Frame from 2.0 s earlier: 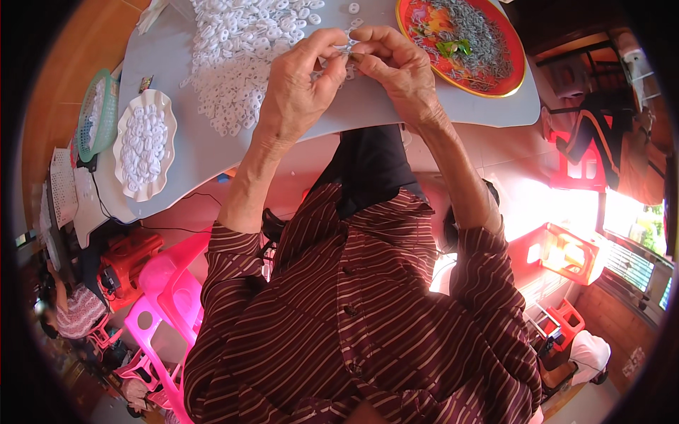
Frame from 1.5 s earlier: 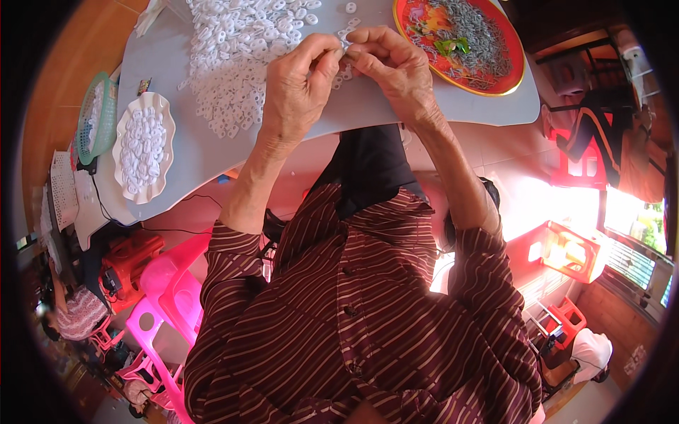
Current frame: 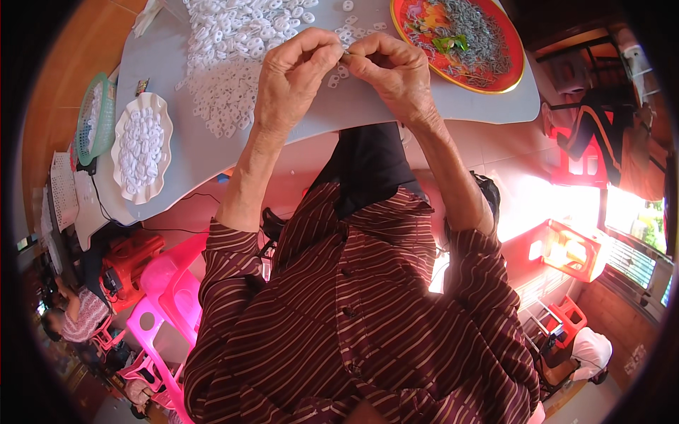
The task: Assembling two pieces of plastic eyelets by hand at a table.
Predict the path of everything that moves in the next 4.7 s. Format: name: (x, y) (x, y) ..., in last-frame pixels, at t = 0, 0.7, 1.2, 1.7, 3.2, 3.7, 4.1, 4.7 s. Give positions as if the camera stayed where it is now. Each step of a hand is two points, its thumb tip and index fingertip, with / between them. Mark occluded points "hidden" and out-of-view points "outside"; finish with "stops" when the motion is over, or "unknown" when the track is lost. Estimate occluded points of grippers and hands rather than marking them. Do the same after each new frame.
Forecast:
right hand: (348, 61)/(350, 60) (353, 56)/(351, 53) (350, 58)/(348, 53) (348, 56)/(346, 47) (358, 49)/(354, 49) (356, 55)/(351, 52) (359, 49)/(353, 46) (355, 53)/(351, 43)

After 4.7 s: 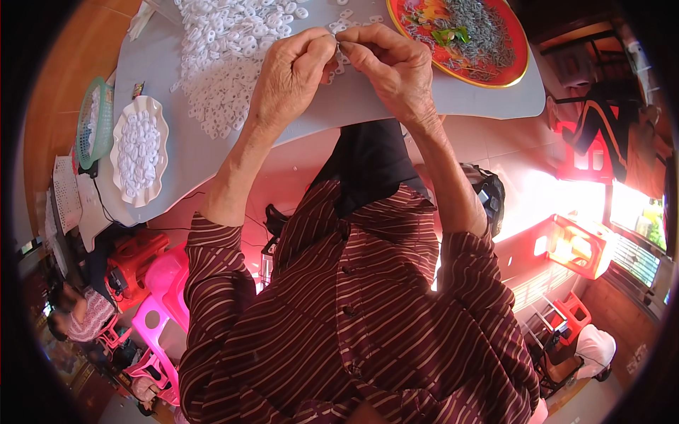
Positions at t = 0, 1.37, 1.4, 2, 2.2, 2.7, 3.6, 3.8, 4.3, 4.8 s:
left hand: (328, 40)/(328, 54) (322, 49)/(323, 61) (323, 51)/(324, 58) (326, 53)/(329, 52) (323, 45)/(327, 49) (313, 17)/(317, 9) (318, 57)/(331, 79) (288, 42)/(303, 56) (325, 42)/(334, 32) (335, 48)/(345, 33)
right hand: (350, 48)/(346, 38) (345, 55)/(339, 50) (345, 55)/(339, 50) (345, 60)/(343, 56) (346, 57)/(344, 56) (347, 56)/(347, 54) (340, 62)/(336, 60) (366, 39)/(359, 42) (381, 27)/(373, 46) (373, 27)/(367, 43)

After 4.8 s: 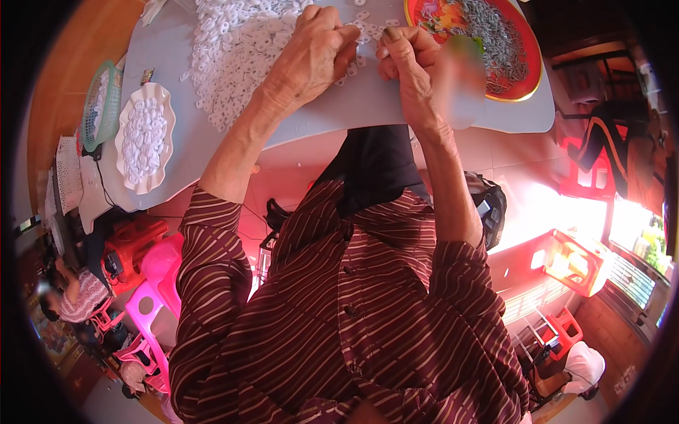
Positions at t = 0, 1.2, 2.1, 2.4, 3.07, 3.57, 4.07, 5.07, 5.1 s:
flat white plastic eyelet plate: hidden (355, 56) (342, 67) (342, 67) (346, 71) (346, 69) (349, 47) (349, 55) (348, 55)
left hand: (350, 48)/(361, 34) (344, 49)/(351, 51) (335, 57)/(335, 68) (333, 60)/(333, 67) (338, 62)/(342, 69) (338, 61)/(341, 70) (334, 42)/(345, 43) (335, 58)/(345, 57) (334, 59)/(345, 57)
right hand: (392, 31)/(384, 47) (367, 48)/(364, 51) (354, 63)/(352, 63) (354, 61)/(352, 61) (349, 59)/(352, 67) (351, 58)/(353, 62) (355, 55)/(355, 56) (352, 70)/(348, 59) (352, 71)/(348, 59)

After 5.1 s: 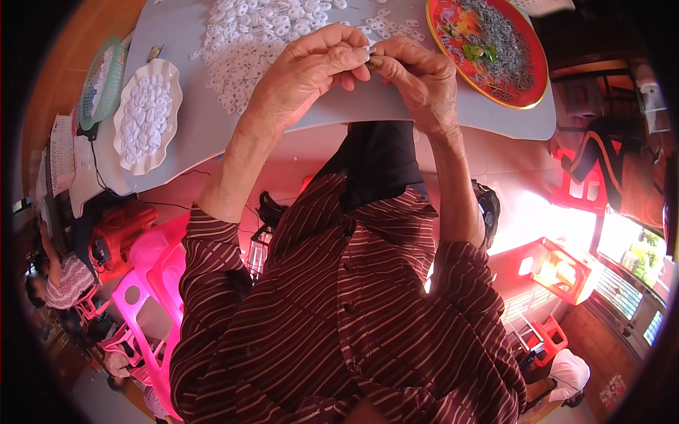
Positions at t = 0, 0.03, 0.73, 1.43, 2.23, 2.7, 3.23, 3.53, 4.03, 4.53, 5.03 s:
flat white plastic eyelet plate: (370, 49) (370, 49) (376, 51) (385, 47) (392, 41) (388, 41) (383, 45) (384, 44) (383, 45) (380, 46) (378, 48)
left hand: (358, 49)/(367, 50) (357, 50)/(366, 50) (329, 49)/(335, 46) (313, 38)/(326, 17) (345, 43)/(354, 39) (365, 47)/(371, 41) (358, 27)/(365, 21) (358, 28)/(363, 22) (370, 34)/(373, 25) (368, 35)/(365, 39) (369, 35)/(367, 42)
right hand: (372, 64)/(368, 52) (371, 64)/(368, 53) (380, 52)/(376, 50) (383, 51)/(382, 51) (392, 43)/(388, 45) (390, 42)/(384, 42) (381, 50)/(387, 30) (381, 51)/(390, 27) (383, 51)/(386, 26) (380, 52)/(380, 29) (380, 54)/(381, 29)

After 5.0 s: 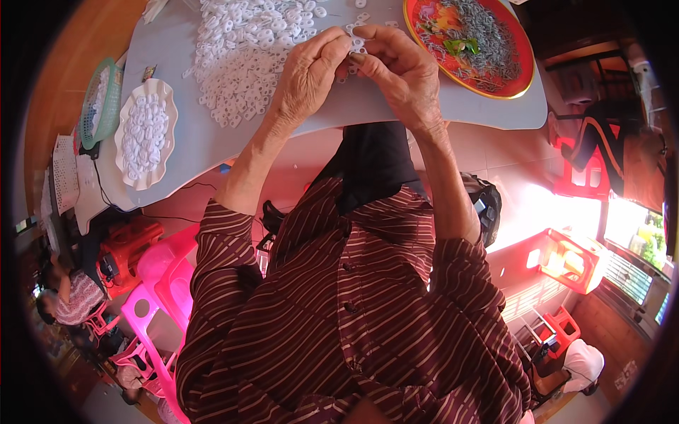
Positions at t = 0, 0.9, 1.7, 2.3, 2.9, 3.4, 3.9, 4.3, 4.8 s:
white oval plastic eyelet cap: (356, 43) (359, 45) (357, 52) (359, 62) (364, 38) hidden hidden hidden hidden
left hand: (348, 40)/(348, 47) (349, 42)/(349, 50) (348, 44)/(347, 53) (351, 50)/(345, 65) (346, 52)/(348, 61) (296, 46)/(317, 61) (306, 44)/(324, 63) (287, 34)/(296, 39) (328, 43)/(330, 37)
right hand: (360, 58)/(359, 34) (358, 62)/(359, 35) (348, 65)/(357, 49) (355, 69)/(364, 56) (370, 42)/(369, 34) outside (342, 12)/(346, 11) (354, 7)/outside (357, 80)/(357, 69)

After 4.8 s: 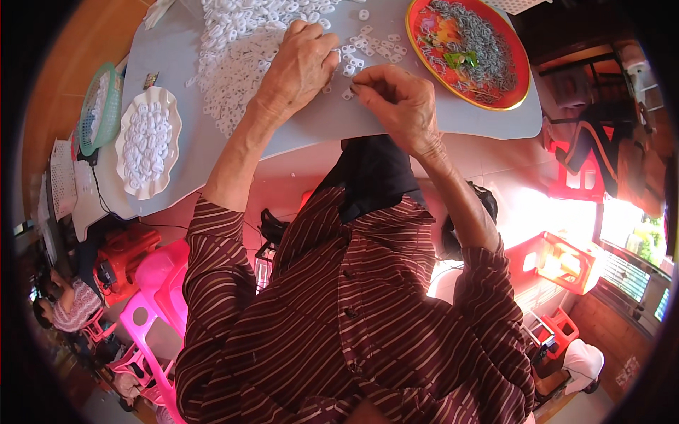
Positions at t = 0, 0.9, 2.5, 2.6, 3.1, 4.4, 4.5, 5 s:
left hand: (332, 55)/(333, 49) (325, 57)/(326, 50) (347, 67)/(355, 66) (349, 66)/(357, 64) stops
right hand: (360, 93)/(360, 81) (368, 63)/(364, 59) (369, 59)/(368, 48) (371, 58)/(369, 47) (372, 59)/(370, 48) (375, 53)/(366, 55) (372, 58)/(362, 60) (370, 63)/(367, 68)

